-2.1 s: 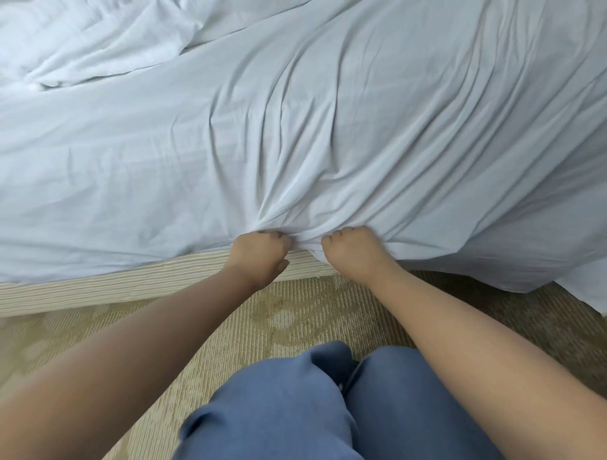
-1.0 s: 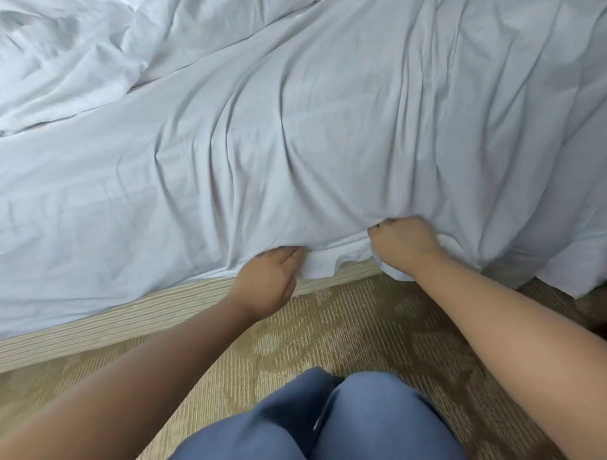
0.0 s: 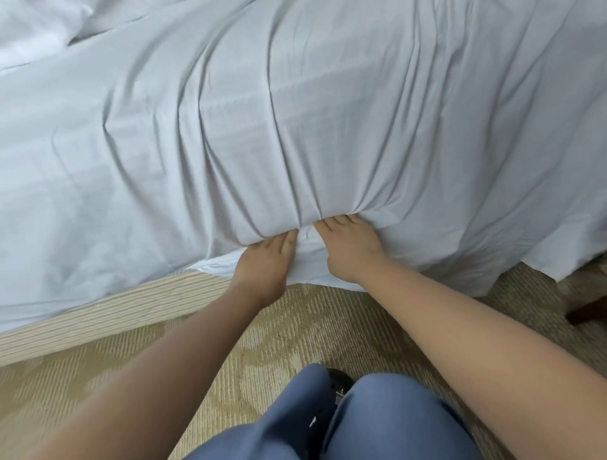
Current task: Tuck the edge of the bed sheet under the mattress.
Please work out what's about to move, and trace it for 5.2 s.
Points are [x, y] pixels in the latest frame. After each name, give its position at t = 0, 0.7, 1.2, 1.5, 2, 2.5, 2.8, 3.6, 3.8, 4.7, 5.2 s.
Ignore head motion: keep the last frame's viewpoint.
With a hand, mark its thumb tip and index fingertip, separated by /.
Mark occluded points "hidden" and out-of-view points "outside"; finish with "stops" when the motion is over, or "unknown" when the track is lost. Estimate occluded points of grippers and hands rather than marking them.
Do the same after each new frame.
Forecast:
white bed sheet: [303, 133] [282, 152] [287, 144] [291, 141] [284, 145] [283, 146] [284, 144] [274, 148] [273, 144] [267, 151] [299, 129]
left hand: [277, 267]/[290, 220] [260, 287]/[277, 272] [271, 279]/[276, 271] [279, 274]/[274, 277] [274, 261]/[278, 251] [286, 280]/[285, 235] [290, 268]/[286, 229] [265, 285]/[271, 237] [267, 286]/[268, 233] [250, 294]/[238, 243] [300, 277]/[311, 227]
right hand: [328, 244]/[311, 208] [331, 284]/[324, 285] [351, 283]/[346, 270] [374, 292]/[362, 277] [359, 245]/[346, 222] [344, 266]/[330, 242] [328, 258]/[323, 232] [313, 268]/[285, 235] [305, 262]/[282, 227] [303, 270]/[288, 226] [361, 260]/[350, 215]

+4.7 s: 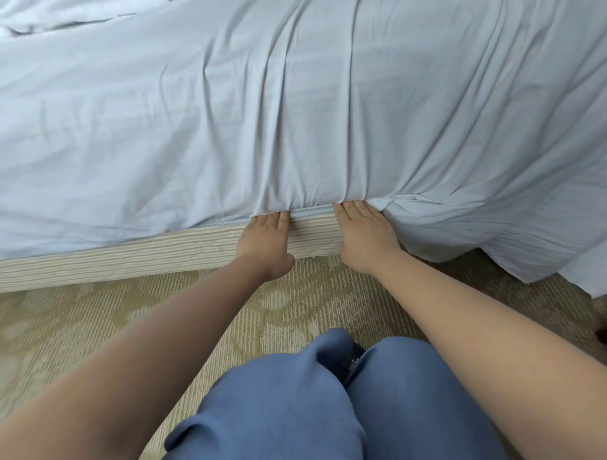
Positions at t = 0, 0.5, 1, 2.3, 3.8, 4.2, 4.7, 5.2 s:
white bed sheet: [327, 119] [364, 98] [376, 95] [401, 80] [467, 29] [480, 27] [497, 28] [509, 24]
left hand: [290, 250]/[285, 203] [341, 239]/[358, 195] [377, 236]/[388, 188] [412, 199]/[415, 192] [546, 75]/outside outside outside outside
right hand: [341, 236]/[334, 193] [401, 234]/[396, 190] [425, 230]/[412, 190] [480, 198]/[455, 172] outside outside outside outside

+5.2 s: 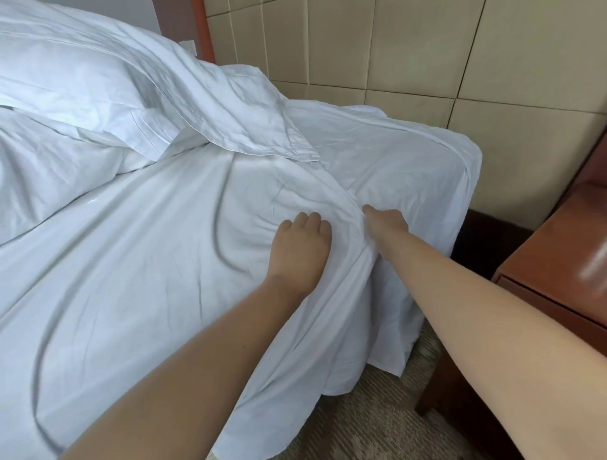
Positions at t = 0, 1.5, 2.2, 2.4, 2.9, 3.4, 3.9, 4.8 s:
white bed sheet: [228, 266] [256, 246] [253, 247] [251, 251] [243, 254] [249, 268] [246, 277] [237, 288]
left hand: [298, 263]/[309, 253] [337, 231]/[348, 224] [339, 249]/[346, 252] [339, 259]/[341, 263] [315, 339]/[333, 311] [279, 367]/[292, 346] [294, 394]/[296, 347] [261, 410]/[251, 419]
right hand: [367, 208]/[367, 222] [433, 202]/[422, 198] [391, 234]/[393, 215] [381, 237]/[382, 240] [348, 307]/[341, 291] [332, 349]/[320, 330] [325, 359]/[320, 338] [308, 361]/[295, 352]

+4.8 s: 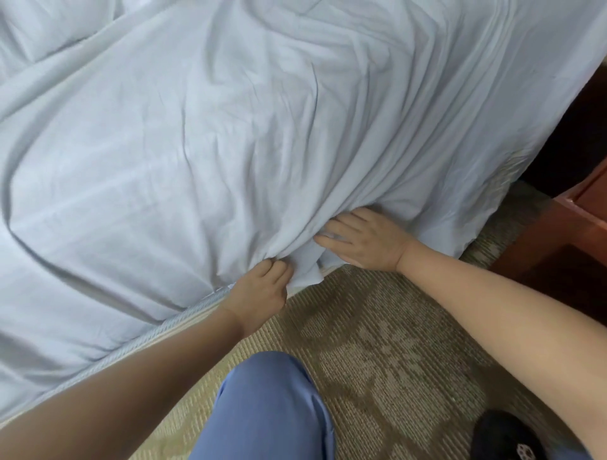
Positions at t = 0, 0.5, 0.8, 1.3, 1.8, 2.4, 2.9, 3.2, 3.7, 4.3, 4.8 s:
white bed sheet: [251, 152] [242, 157] [245, 155] [247, 154] [251, 153] [260, 151] [257, 156] [261, 159] [259, 160] [262, 164] [260, 168]
left hand: [279, 279]/[270, 286] [286, 245]/[289, 248] [288, 253]/[289, 259] [279, 297]/[294, 285] [298, 284]/[303, 256] [307, 284]/[297, 238] [314, 272]/[301, 228] [300, 272]/[295, 224] [286, 271]/[295, 258] [285, 302]/[286, 265] [291, 266]/[290, 245]
right hand: [333, 239]/[318, 228] [320, 221]/[326, 232] [332, 231]/[331, 241] [322, 234]/[342, 234] [352, 225]/[342, 222] [345, 245]/[323, 232] [341, 253]/[324, 230] [346, 264]/[326, 230] [341, 278]/[319, 262] [326, 255]/[316, 235] [325, 246]/[309, 228]

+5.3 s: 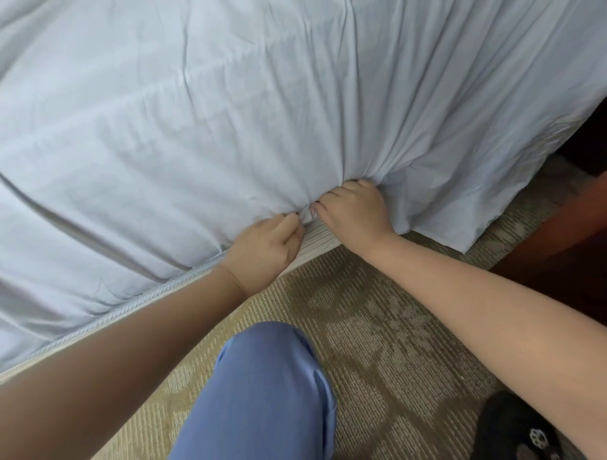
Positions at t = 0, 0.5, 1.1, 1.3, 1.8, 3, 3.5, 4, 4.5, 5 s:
white bed sheet: [266, 119] [264, 121] [259, 133] [258, 131] [269, 116] [300, 105] [307, 94] [322, 65] [340, 49] [347, 51]
left hand: [300, 225]/[293, 229] [286, 275]/[287, 235] [290, 262]/[281, 221] [295, 259]/[287, 208] [317, 239]/[321, 196] [323, 245]/[353, 200] [357, 205]/[354, 204] [397, 165]/[400, 152] [417, 148]/[427, 126] [438, 139]/[432, 143]
right hand: [318, 203]/[330, 214] [333, 235]/[312, 221] [304, 218]/[296, 211] [320, 228]/[300, 208] [355, 216]/[340, 202] [363, 196]/[362, 203] [386, 193]/[394, 194] [454, 143]/[463, 138] [441, 149]/[431, 138] [460, 159]/[465, 159]

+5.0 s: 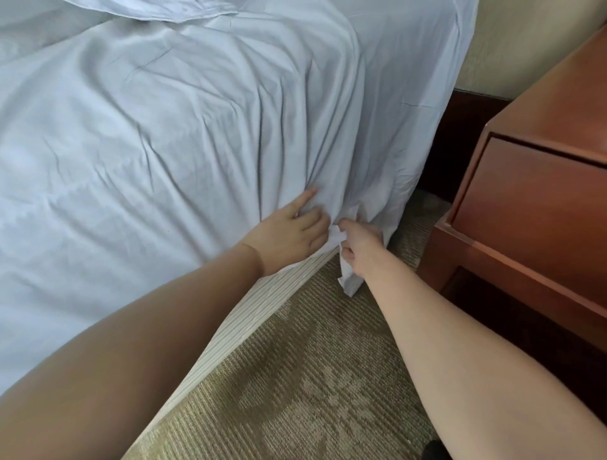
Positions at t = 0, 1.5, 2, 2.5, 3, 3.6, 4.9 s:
white bed sheet: [204, 156] [204, 157] [201, 155] [203, 152] [200, 158] [196, 158] [223, 141]
left hand: [306, 219]/[307, 220] [293, 230]/[295, 232] [304, 210]/[298, 211] [300, 211]/[300, 204] [290, 218]/[292, 210] [299, 211]/[299, 204] [307, 216]/[304, 222]
right hand: [338, 227]/[340, 227] [312, 220]/[324, 212] [308, 225]/[324, 212] [312, 216]/[326, 214] [305, 217]/[325, 214] [310, 211]/[315, 209] [332, 193]/[338, 194]

